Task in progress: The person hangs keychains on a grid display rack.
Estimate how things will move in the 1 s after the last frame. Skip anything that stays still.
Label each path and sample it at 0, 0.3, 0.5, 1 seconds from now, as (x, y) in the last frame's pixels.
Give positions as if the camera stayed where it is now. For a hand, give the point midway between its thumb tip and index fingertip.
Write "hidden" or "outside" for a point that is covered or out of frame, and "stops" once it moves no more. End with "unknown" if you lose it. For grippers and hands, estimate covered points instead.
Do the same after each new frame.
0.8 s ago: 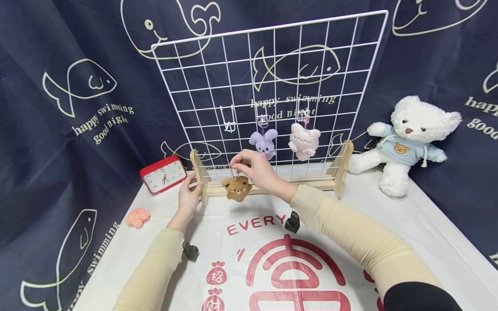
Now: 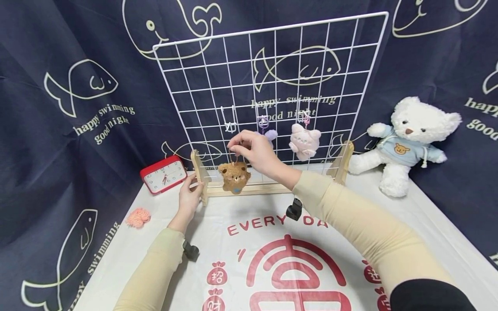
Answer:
brown bear plush keychain: (234, 177) (233, 167) (233, 163) (231, 158)
right hand: (234, 147) (233, 138) (233, 133) (230, 127)

